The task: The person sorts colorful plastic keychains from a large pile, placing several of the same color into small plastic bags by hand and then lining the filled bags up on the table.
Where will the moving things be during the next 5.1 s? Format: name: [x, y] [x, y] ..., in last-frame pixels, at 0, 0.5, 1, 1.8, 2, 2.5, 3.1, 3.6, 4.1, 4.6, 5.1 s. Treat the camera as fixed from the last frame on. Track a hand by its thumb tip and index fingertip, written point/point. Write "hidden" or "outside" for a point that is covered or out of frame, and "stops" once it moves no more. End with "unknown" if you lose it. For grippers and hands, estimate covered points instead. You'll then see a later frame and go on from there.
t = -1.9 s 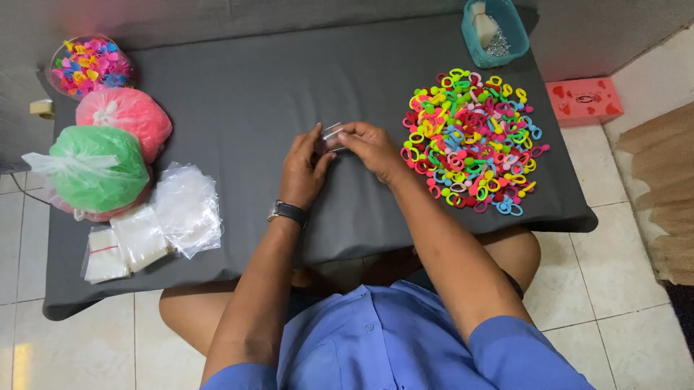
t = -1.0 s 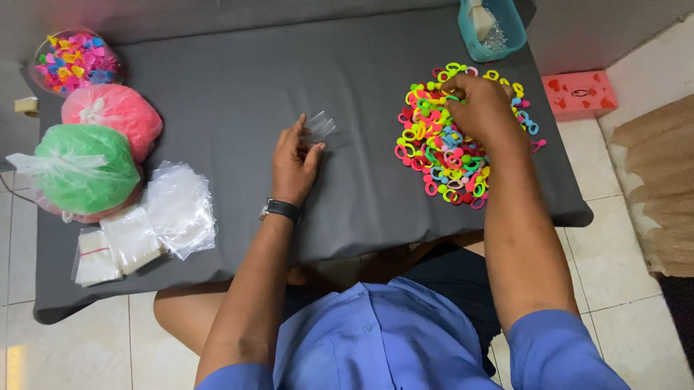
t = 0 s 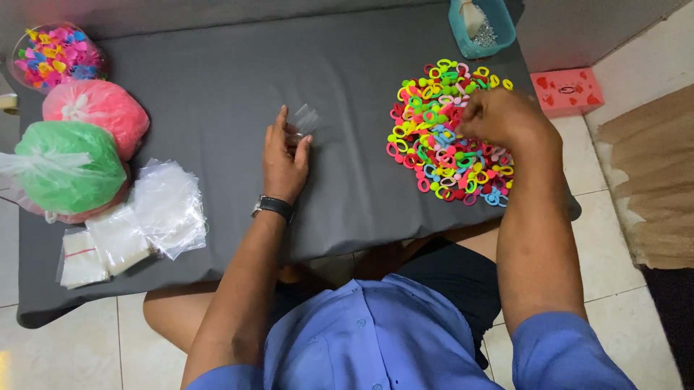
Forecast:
small clear plastic bag: [303, 121] [304, 122] [304, 123] [305, 123] [306, 123] [317, 130] [302, 134] [304, 134] [306, 131] stops
green ring keychain with bead: hidden hidden hidden hidden hidden [345, 115] [308, 132] [306, 134] [300, 138] [299, 135] [298, 128]
left hand: [307, 138]/[284, 108] [307, 139]/[285, 110] [307, 141]/[289, 110] [308, 141]/[289, 110] [309, 141]/[291, 110] [318, 149]/[302, 114] [316, 149]/[296, 116] [311, 148]/[296, 119] [314, 147]/[300, 122] [310, 144]/[296, 117] [305, 140]/[295, 115]
right hand: [464, 134]/[466, 126] [466, 112]/[461, 102] [447, 97]/[447, 78] [453, 75]/[453, 72] [471, 71]/[461, 68] [351, 112]/[345, 102] [315, 134]/[316, 123] [313, 131]/[316, 125] [313, 132]/[314, 107] [316, 128]/[317, 111] [318, 124]/[317, 106]

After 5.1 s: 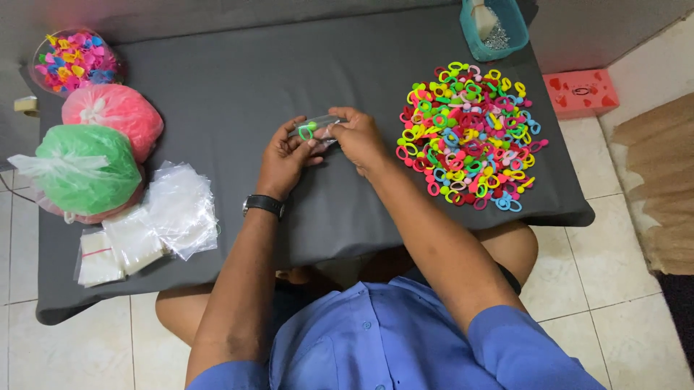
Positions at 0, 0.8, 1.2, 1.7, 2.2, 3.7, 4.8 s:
small clear plastic bag: [318, 130] [313, 129] [306, 122] [320, 128] [320, 134] [331, 139] [327, 139]
green ring keychain with bead: [307, 130] [296, 133] [296, 131] [307, 135] [313, 138] [322, 142] [316, 142]
green ring keychain with bead: hidden hidden hidden [399, 77] [324, 127] [334, 142] [331, 148]
left hand: [314, 142]/[304, 117] [303, 140]/[293, 129] [303, 136]/[294, 124] [313, 143]/[311, 130] [320, 146]/[315, 129] [322, 148]/[320, 132] [316, 147]/[313, 131]
right hand: [327, 127]/[326, 109] [416, 83]/[412, 72] [461, 86]/[454, 85] [408, 75]/[403, 65] [338, 127]/[331, 118] [338, 140]/[328, 112] [341, 146]/[327, 104]

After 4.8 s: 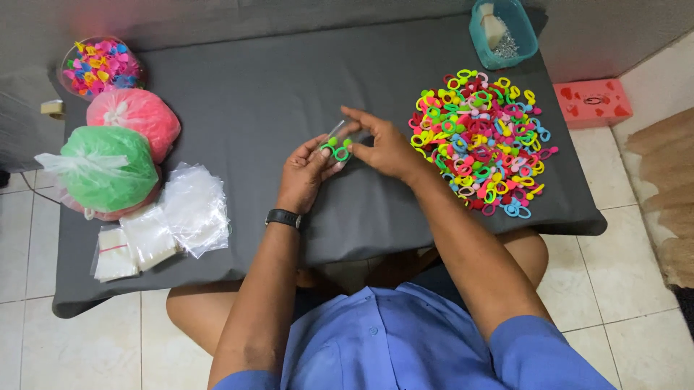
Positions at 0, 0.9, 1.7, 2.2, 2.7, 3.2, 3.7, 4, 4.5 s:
small clear plastic bag: [339, 143] [343, 148] [331, 140] [234, 80] [198, 52] [194, 51] [191, 51] [191, 57] [191, 57]
green ring keychain with bead: [329, 146] [334, 151] [324, 147] [226, 87] [195, 57] [188, 57] [185, 57] [185, 64] [185, 64]
green ring keychain with bead: [343, 152] [348, 157] [339, 147] [241, 88] [207, 57] [200, 58] [198, 56] [197, 63] [197, 63]
left hand: [328, 151]/[326, 136] [342, 158]/[335, 139] [335, 151]/[326, 137] [237, 91]/[224, 82] [237, 85]/[214, 65] [235, 87]/[211, 72] [240, 95]/[210, 68] [263, 172]/[247, 159] [201, 213]/[199, 200]
right hand: [353, 150]/[340, 109] [349, 141]/[336, 112] [367, 138]/[367, 118] [355, 157]/[351, 141] [354, 152]/[349, 140] [353, 151]/[349, 142] [354, 152]/[350, 144] [353, 157]/[351, 150] [358, 161]/[354, 155]

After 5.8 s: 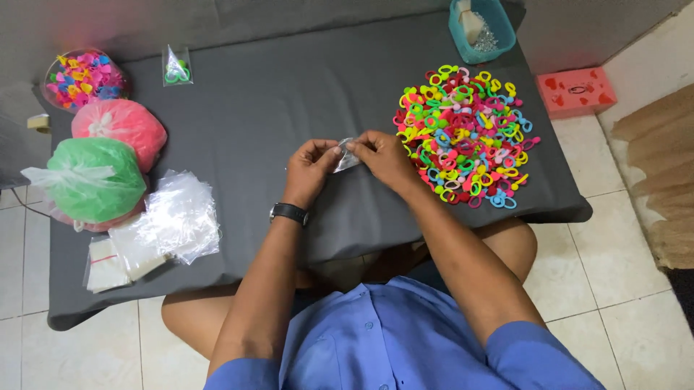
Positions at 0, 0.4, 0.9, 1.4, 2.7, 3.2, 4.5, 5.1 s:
small clear plastic bag: [345, 155] [339, 147] [334, 145] [337, 133] [339, 140] stops
green ring keychain with bead: hidden hidden hidden hidden [381, 117] [412, 110] hidden [352, 131]
left hand: [339, 149]/[336, 145] [328, 143]/[326, 139] [338, 154]/[321, 122] [335, 149]/[322, 121] [337, 157]/[323, 129] stops
right hand: [351, 146]/[353, 148] [347, 145]/[350, 139] [345, 142]/[335, 138] [354, 124]/[352, 111] [386, 122]/[386, 112] [415, 119]/[411, 105] [463, 124]/[450, 116] [350, 131]/[356, 121]

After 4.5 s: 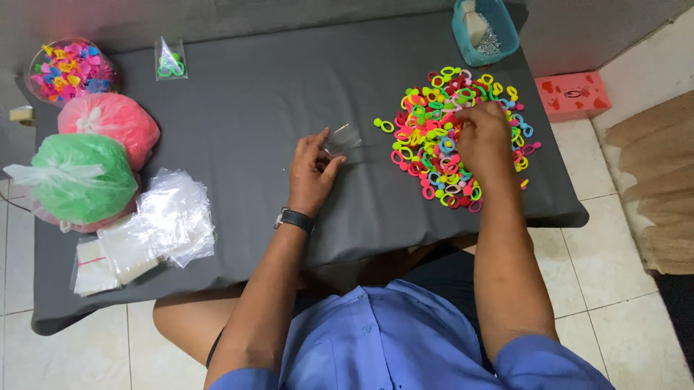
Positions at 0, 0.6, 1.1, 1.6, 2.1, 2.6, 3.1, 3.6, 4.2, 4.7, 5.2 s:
small clear plastic bag: [342, 141] [342, 143] [337, 147] [340, 148] [341, 145] [339, 149] [322, 146] [325, 134] [328, 138] [336, 151] [337, 154]
green ring keychain with bead: hidden [356, 131] [334, 154] [334, 149] [330, 145] [326, 147] [312, 142] [312, 140] [316, 142] [325, 148] [329, 151]
green ring keychain with bead: hidden hidden hidden hidden hidden hidden hidden [465, 163] [465, 139] [391, 128] [345, 142]
left hand: [341, 158]/[327, 128] [343, 160]/[328, 129] [342, 161]/[324, 128] [337, 158]/[321, 129] [337, 157]/[327, 132] [331, 154]/[328, 142] [322, 147]/[320, 140] [322, 146]/[318, 137] [324, 149]/[320, 136] [330, 153]/[329, 142] [333, 157]/[333, 142]
right hand: [468, 127]/[455, 118] [354, 131]/[360, 121] [346, 154]/[344, 141] [348, 150]/[347, 143] [342, 146]/[345, 134] [354, 142]/[351, 128] [461, 176]/[467, 159] [471, 165]/[472, 154] [467, 138]/[474, 123] [393, 132]/[398, 113] [349, 147]/[345, 133]

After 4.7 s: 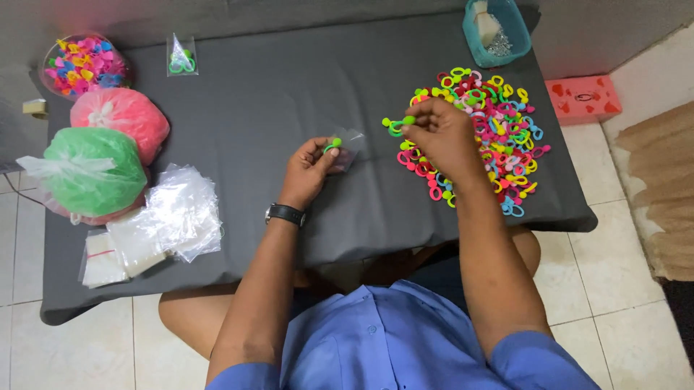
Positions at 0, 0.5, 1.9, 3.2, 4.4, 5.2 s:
small clear plastic bag: [344, 148] [345, 151] [341, 148] [227, 76] [210, 46] [207, 57]
green ring keychain with bead: [333, 145] [337, 148] [335, 147] [221, 82] [206, 52] [200, 60]
green ring keychain with bead: [400, 126] [353, 139] [344, 158] [233, 83] [217, 50] [213, 59]
left hand: [337, 151]/[337, 139] [341, 154]/[341, 140] [336, 150]/[338, 137] [235, 91]/[215, 77] [271, 83]/[242, 58] [202, 218]/[195, 204]
right hand: [402, 130]/[407, 111] [357, 144]/[353, 130] [353, 158]/[349, 143] [346, 174]/[342, 161] [346, 168]/[342, 161] [346, 176]/[342, 173]

